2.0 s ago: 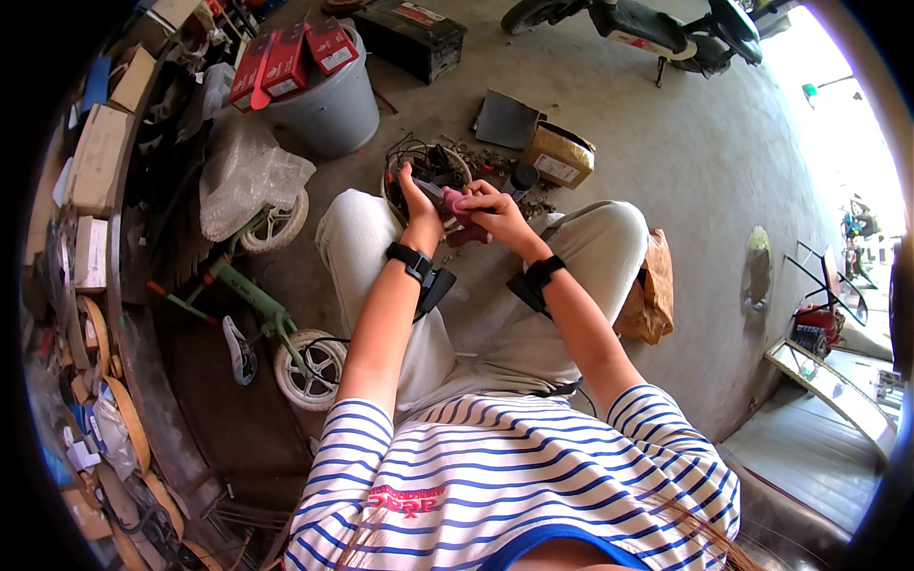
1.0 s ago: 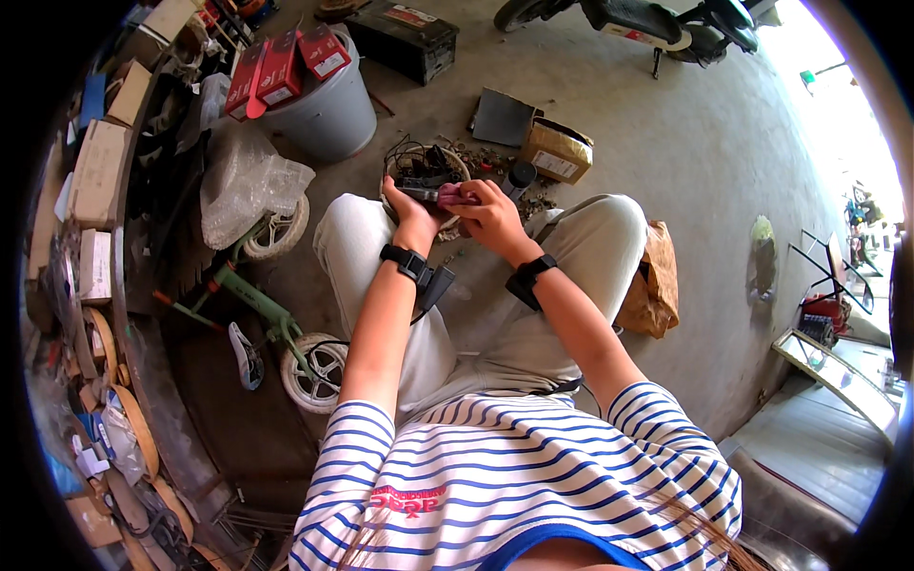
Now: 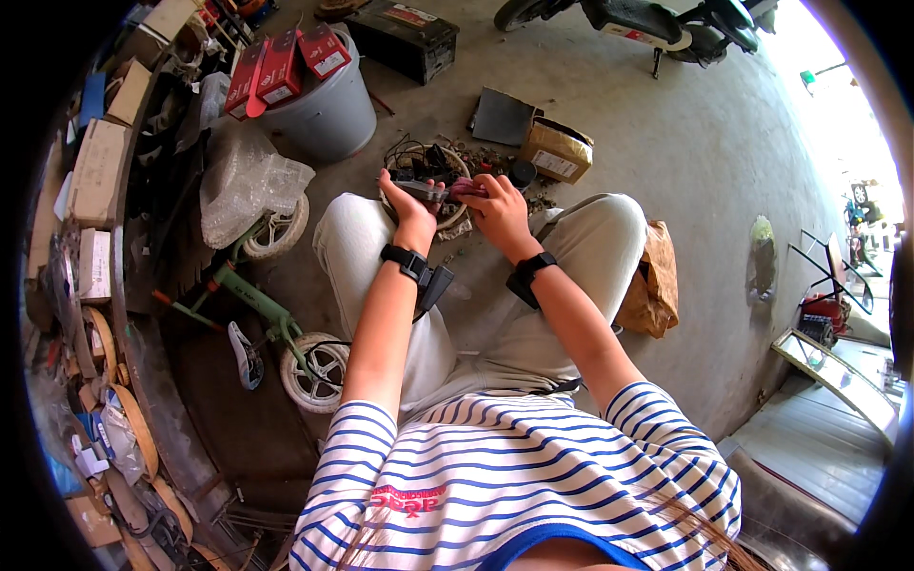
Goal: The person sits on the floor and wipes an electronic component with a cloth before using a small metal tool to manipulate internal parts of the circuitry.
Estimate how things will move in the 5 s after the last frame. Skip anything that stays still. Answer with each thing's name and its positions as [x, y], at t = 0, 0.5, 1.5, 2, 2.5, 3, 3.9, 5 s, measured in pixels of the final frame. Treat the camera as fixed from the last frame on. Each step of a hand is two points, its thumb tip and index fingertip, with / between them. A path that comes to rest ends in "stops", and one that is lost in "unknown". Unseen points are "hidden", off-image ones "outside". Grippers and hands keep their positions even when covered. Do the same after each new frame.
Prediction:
grey metal electronic module: [418, 187] [425, 181] [436, 191] [444, 180] [452, 181] [465, 183] [454, 176] [454, 184]
dark red cloth: [464, 193] [480, 213] [476, 212] [463, 232] [473, 224] [485, 225] [469, 210] [476, 239]
left hand: [380, 171]/[409, 174] [377, 170]/[428, 159] [395, 162]/[420, 168] [466, 165]/[408, 167] [438, 171]/[426, 168] [449, 175]/[448, 179] [448, 175]/[437, 179] [442, 168]/[435, 175]
right hand: [478, 208]/[462, 198] [487, 197]/[476, 180] [482, 197]/[470, 174] [457, 209]/[453, 191] [477, 188]/[469, 178] [493, 183]/[488, 175] [465, 198]/[463, 192] [479, 206]/[485, 203]

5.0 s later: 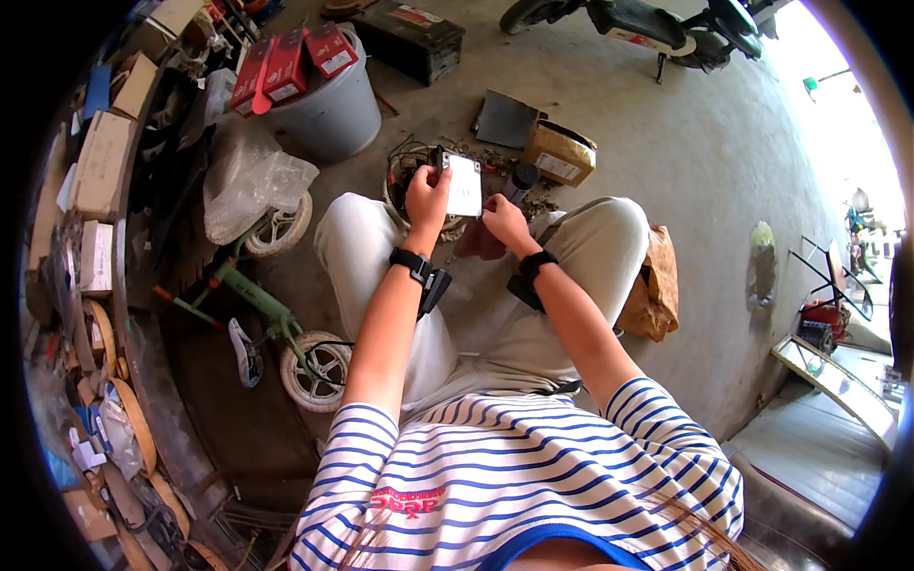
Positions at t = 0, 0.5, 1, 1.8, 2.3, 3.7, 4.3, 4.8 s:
grey metal electronic module: [460, 184] [453, 187] [500, 237] [471, 254] hidden [457, 187] stops
dark red cloth: [480, 240] [479, 227] [502, 256] [484, 267] hidden [433, 232] [488, 231] [484, 235]
left hand: [448, 168]/[441, 174] [447, 183]/[448, 187] [464, 258]/[461, 247] [398, 246]/[390, 241] [379, 260]/[374, 249] [397, 263]/[391, 251] [468, 204]/[464, 203] [477, 197]/[474, 200]
right hand: [484, 207]/[490, 204] [484, 189]/[476, 203] [496, 226]/[497, 241] [478, 239]/[482, 256] [464, 196]/[475, 186] [417, 208]/[428, 213] [467, 191]/[472, 203] [480, 188]/[475, 195]

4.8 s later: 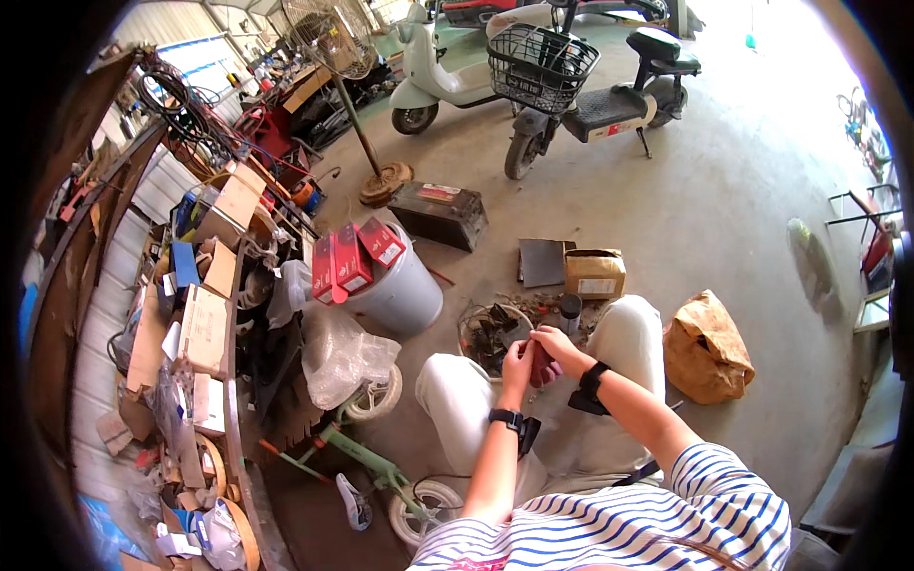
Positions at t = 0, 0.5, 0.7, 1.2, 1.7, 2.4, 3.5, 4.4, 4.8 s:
dark red cloth: [544, 368] [547, 361] [548, 365] [545, 365] [547, 365] [547, 380] [543, 404] [548, 393] [538, 367]
thin metal tool with blue tip: hidden hidden hidden hidden [536, 351] [532, 358] [539, 379] [539, 364] [530, 354]
left hand: [530, 339]/[530, 342] [538, 338]/[539, 346] [538, 342]/[538, 348] [530, 346]/[531, 348] [537, 347]/[541, 349] [530, 353]/[535, 363] [541, 392]/[539, 402] [535, 359]/[546, 364] [532, 358]/[537, 367]
right hand: [530, 331]/[528, 338] [542, 330]/[540, 340] [544, 334]/[543, 343] [539, 347]/[539, 344] [546, 342]/[547, 335] [534, 363]/[540, 352] [563, 393]/[558, 386] [534, 379]/[533, 371] [536, 350]/[537, 355]

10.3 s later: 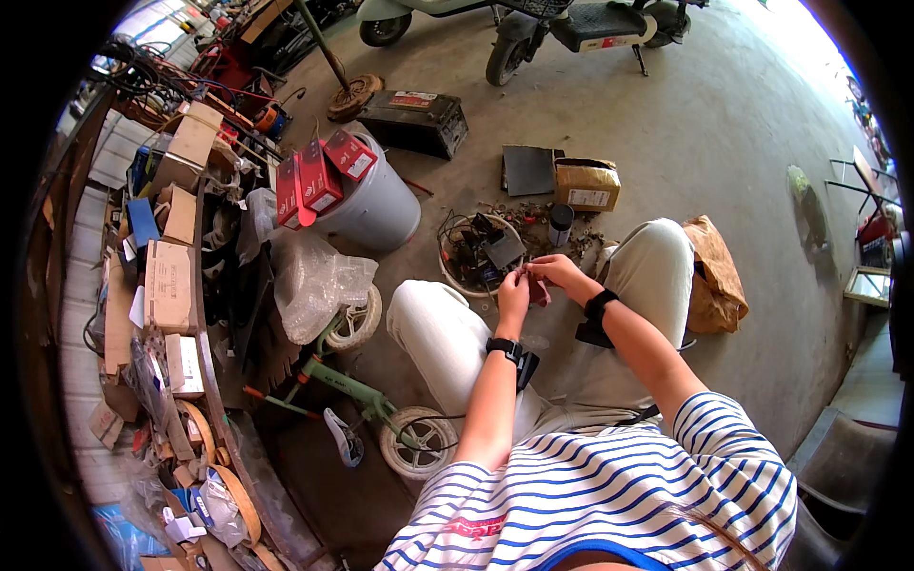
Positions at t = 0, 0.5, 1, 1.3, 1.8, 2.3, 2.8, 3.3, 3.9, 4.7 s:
thin metal tool with blue tip: [526, 266] [524, 264] [523, 266] [526, 267] [524, 266] [524, 265] [549, 241] [523, 252] stops
right hand: [528, 265]/[525, 267] [529, 258]/[529, 268] [530, 256]/[530, 264] [529, 261]/[529, 268] [527, 265]/[525, 270] [527, 266]/[525, 273] [544, 235]/[542, 245] [525, 250]/[520, 253] stops

